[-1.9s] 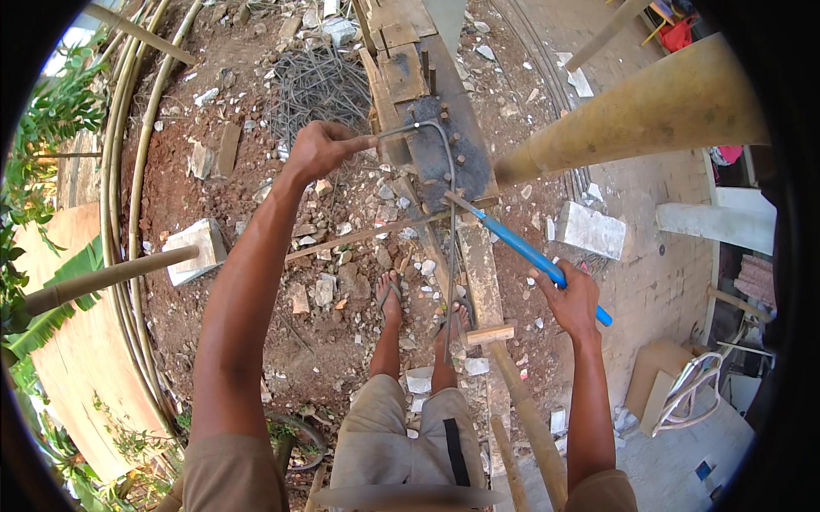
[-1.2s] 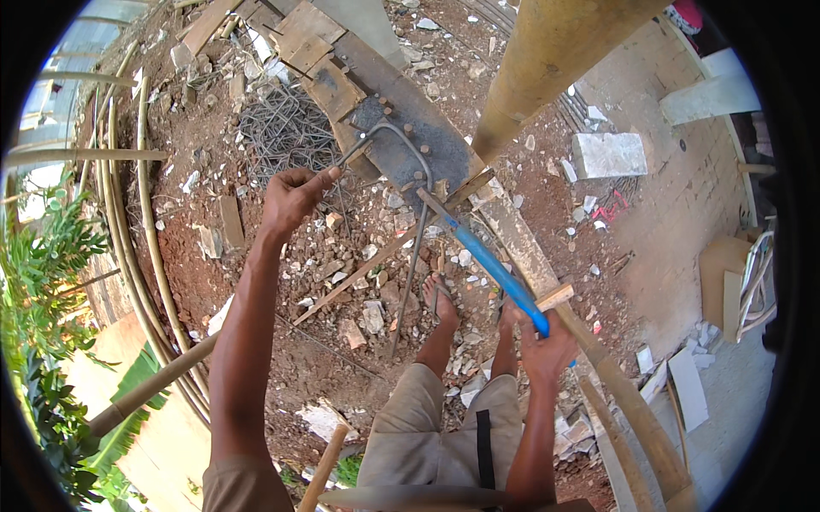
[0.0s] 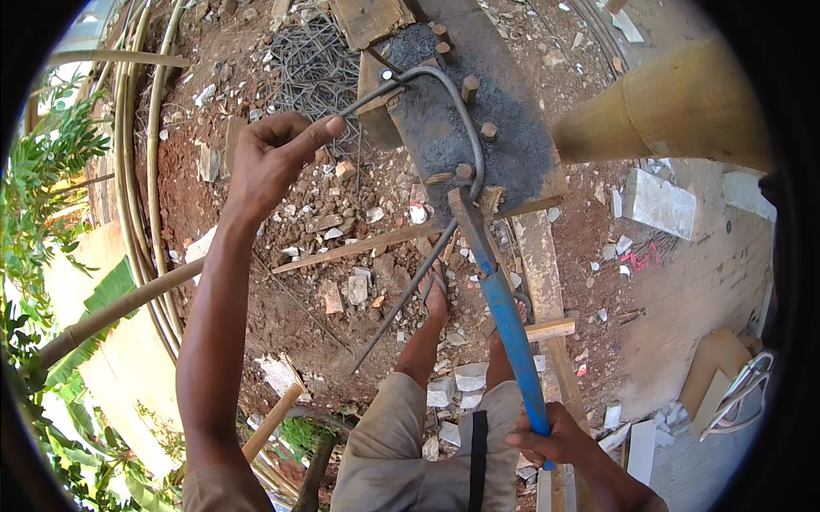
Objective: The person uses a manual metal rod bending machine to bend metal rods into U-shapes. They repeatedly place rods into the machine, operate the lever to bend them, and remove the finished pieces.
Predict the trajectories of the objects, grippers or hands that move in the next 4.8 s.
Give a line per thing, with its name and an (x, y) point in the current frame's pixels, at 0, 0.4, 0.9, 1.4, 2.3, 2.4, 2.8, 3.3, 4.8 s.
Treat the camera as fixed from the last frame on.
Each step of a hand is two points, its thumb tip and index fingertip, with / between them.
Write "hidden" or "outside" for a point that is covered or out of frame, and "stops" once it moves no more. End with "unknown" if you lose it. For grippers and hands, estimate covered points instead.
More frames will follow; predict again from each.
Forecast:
blue-handled rebar bending lever: (506, 317) (461, 324) (482, 319) (497, 330) (477, 321) (476, 324) (463, 317) (620, 297) (636, 248)
thin steel rod: (473, 138) (470, 135) (492, 121) (472, 104) (469, 113) (470, 110) (486, 122) outside (441, 56)
left hand: (340, 125)/(314, 155) (335, 125)/(314, 156) (400, 211)/(349, 113) (391, 179)/(386, 147) (363, 193)/(351, 109) (366, 191)/(357, 112) (382, 198)/(382, 157) (241, 206)/(323, 279) outside/(335, 29)
right hand: (504, 437)/(530, 450) (434, 436)/(446, 420) (416, 393)/(428, 416) (403, 382)/(406, 403) (392, 374)/(399, 403) (385, 372)/(389, 400) (403, 382)/(412, 403) (525, 395)/(533, 406) (667, 296)/(686, 307)

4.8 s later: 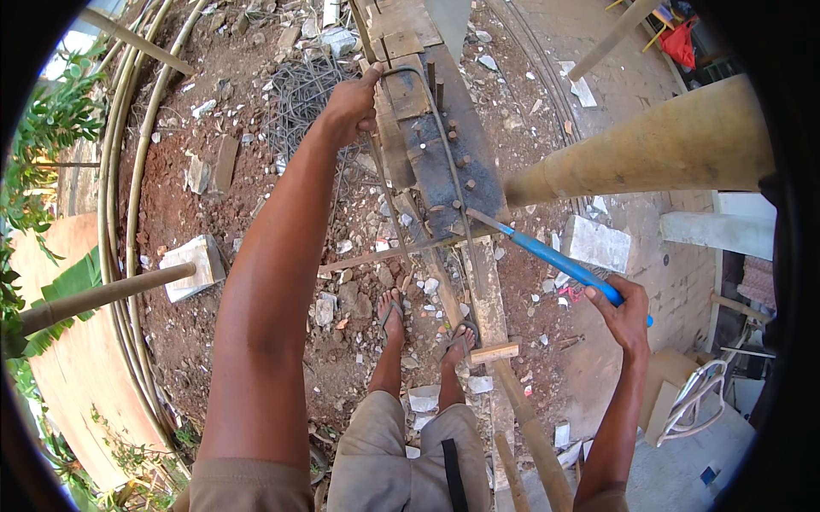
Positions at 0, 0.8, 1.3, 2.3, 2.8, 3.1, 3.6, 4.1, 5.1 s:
blue-handled rebar bending lever: (561, 262) (542, 257) (536, 253) (523, 311) (500, 319) (479, 319) (444, 332) (424, 314) (435, 305)
thin steel rod: (438, 128) (432, 140) (439, 135) (450, 138) (444, 144) (444, 146) (452, 147) (447, 138) (444, 132)
right hand: (586, 291)/(605, 301) (575, 285)/(596, 288) (575, 288)/(600, 299) (544, 370)/(556, 395) (510, 400)/(524, 412) (487, 409)/(500, 419) (410, 405)/(413, 411) (380, 383)/(389, 394) (402, 376)/(410, 391)

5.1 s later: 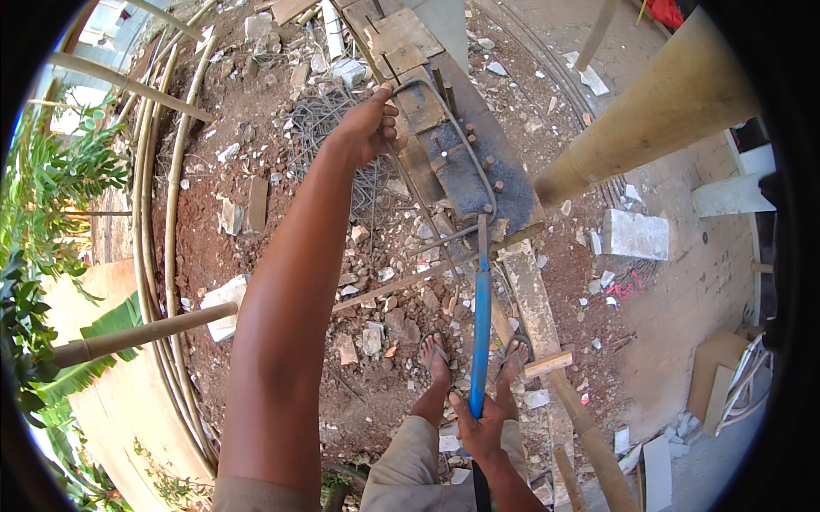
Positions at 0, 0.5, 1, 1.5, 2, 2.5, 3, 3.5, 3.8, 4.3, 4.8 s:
blue-handled rebar bending lever: (482, 320) (556, 270) (553, 173) (559, 154) (543, 181) (535, 182) (525, 280) (589, 255) (593, 248) (597, 244) (599, 256)
thin steel rod: (465, 141) (447, 148) (389, 164) (402, 177) (403, 175) (413, 165) (415, 163) stops
left hand: (389, 85)/(396, 107) (321, 88)/(365, 84) (306, 265)/(317, 228) (338, 265)/(351, 238) (342, 247)/(362, 230) (380, 184)/(367, 203) (368, 184)/(351, 208) (372, 180)/(357, 204) stops
right hand: (453, 397)/(462, 412) (506, 344)/(509, 343) (513, 245)/(524, 243) (523, 224)/(534, 244) (510, 231)/(518, 255) (503, 230)/(515, 254) (564, 338)/(576, 336) (632, 298)/(640, 310) (643, 283)/(660, 297) (642, 274)/(665, 283) (636, 287)/(657, 300)

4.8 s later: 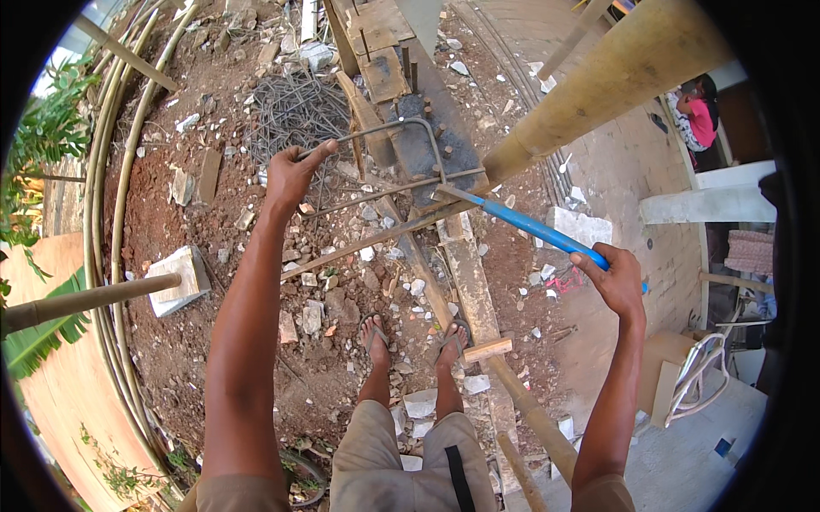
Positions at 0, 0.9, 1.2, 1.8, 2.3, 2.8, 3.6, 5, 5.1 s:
blue-handled rebar bending lever: (541, 232) (496, 279) (488, 279) (434, 300) (407, 300) (394, 305) (369, 292) (531, 162) (511, 171)
thin steel rod: (372, 129) (371, 133) (368, 135) (351, 143) (348, 146) (361, 145) (370, 153) (352, 178) (354, 191)
left hand: (335, 145)/(315, 168) (333, 148)/(313, 171) (332, 148)/(312, 172) (317, 155)/(304, 174) (316, 155)/(303, 174) (327, 155)/(308, 176) (333, 161)/(314, 181) (288, 105)/(250, 161) (306, 91)/(268, 146)
right hand: (576, 260)/(598, 276) (519, 332)/(534, 352) (512, 349)/(522, 360) (431, 370)/(438, 378) (405, 379)/(413, 391) (360, 368)/(362, 391) (308, 317)/(305, 343) (493, 242)/(502, 220) (483, 251)/(488, 232)

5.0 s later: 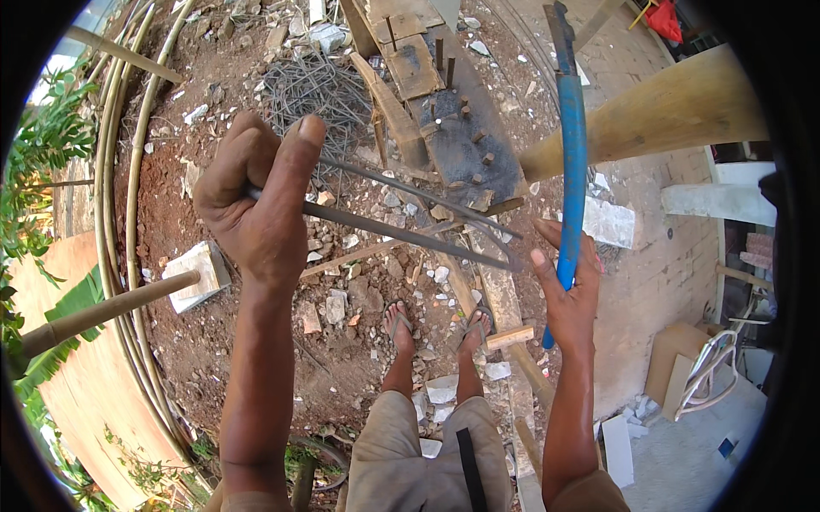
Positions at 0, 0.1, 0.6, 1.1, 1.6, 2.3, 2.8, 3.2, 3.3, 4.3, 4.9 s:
blue-handled rebar bending lever: (574, 173) (552, 180) (564, 158) (496, 134) (504, 139) (567, 230) (568, 234) (553, 245) (548, 257) (517, 294) (471, 292)
thin steel rod: (397, 211) (403, 228) (461, 104) (459, 114) (458, 116) (451, 122) (453, 121) (442, 121) (441, 120) (435, 121) (413, 125)
left hand: (315, 122)/(274, 192) (337, 106)/(295, 175) (357, 64)/(364, 75) (373, 83)/(387, 96) (392, 49)/(384, 70) (389, 51)/(376, 75) (389, 50)/(378, 73) (385, 47)/(379, 65) (384, 47)/(376, 67) (382, 49)/(360, 75) (375, 45)/(372, 71)
right hand: (532, 255)/(540, 232) (521, 264)/(526, 242) (502, 214)/(504, 208) (482, 209)/(498, 204) (505, 238)/(519, 245) (618, 254)/(635, 259) (620, 267)/(641, 278) (609, 286)/(631, 301) (589, 300)/(610, 319) (537, 364)/(558, 376) (500, 370)/(510, 378)

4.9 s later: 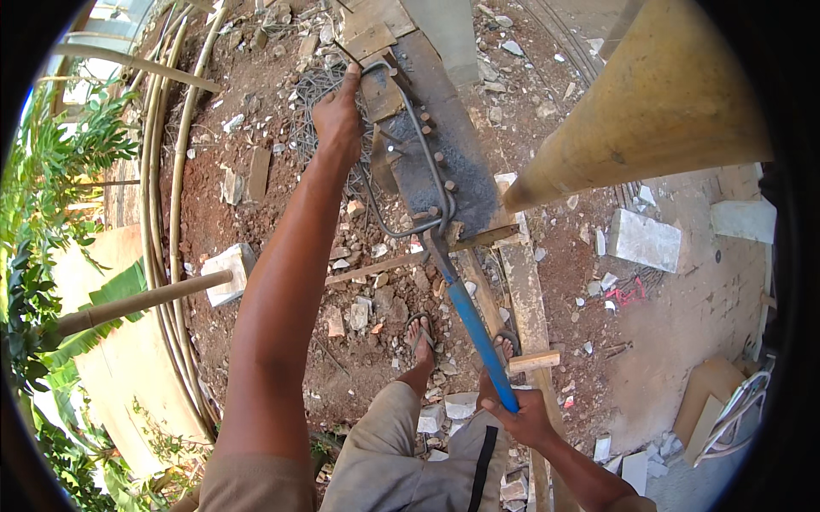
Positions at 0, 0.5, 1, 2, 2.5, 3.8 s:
blue-handled rebar bending lever: (470, 320) (434, 320) (413, 321) (393, 295) (534, 379) (485, 431)
thin steel rod: (422, 138) (403, 136) (403, 143) (392, 125) (358, 250) (364, 308)
left hand: (354, 63)/(360, 89) (351, 64)/(352, 90) (347, 67)/(358, 81) (337, 62)/(352, 85) (182, 276)/(211, 301) (323, 330)/(318, 334)
right hand: (486, 406)/(499, 415) (437, 401)/(448, 416) (395, 389)/(411, 408) (376, 376)/(380, 386) (506, 425)/(511, 439) (474, 467)/(492, 477)

